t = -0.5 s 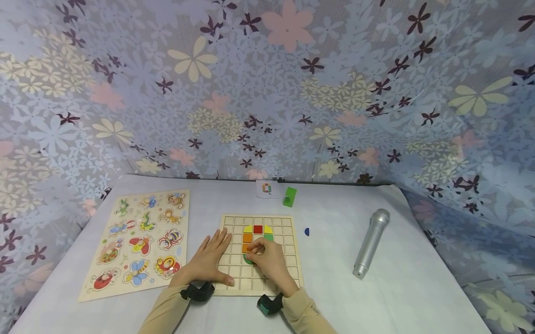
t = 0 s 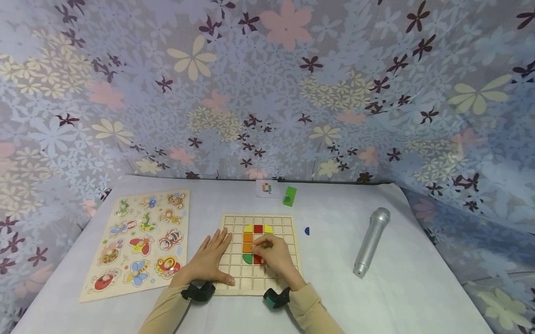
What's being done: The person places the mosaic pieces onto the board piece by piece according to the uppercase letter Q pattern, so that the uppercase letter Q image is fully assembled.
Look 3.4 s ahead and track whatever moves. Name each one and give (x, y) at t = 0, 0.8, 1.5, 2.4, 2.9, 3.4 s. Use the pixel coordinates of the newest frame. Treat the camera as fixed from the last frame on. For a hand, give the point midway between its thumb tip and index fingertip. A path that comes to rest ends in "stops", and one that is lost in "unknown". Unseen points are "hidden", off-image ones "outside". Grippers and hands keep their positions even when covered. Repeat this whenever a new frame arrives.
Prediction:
small blue semicircle mosaic piece: (307, 231) (307, 230) hidden (308, 232) (279, 265) hidden
right hand: (263, 244) (314, 226) (314, 228) (316, 229) (284, 260) unknown

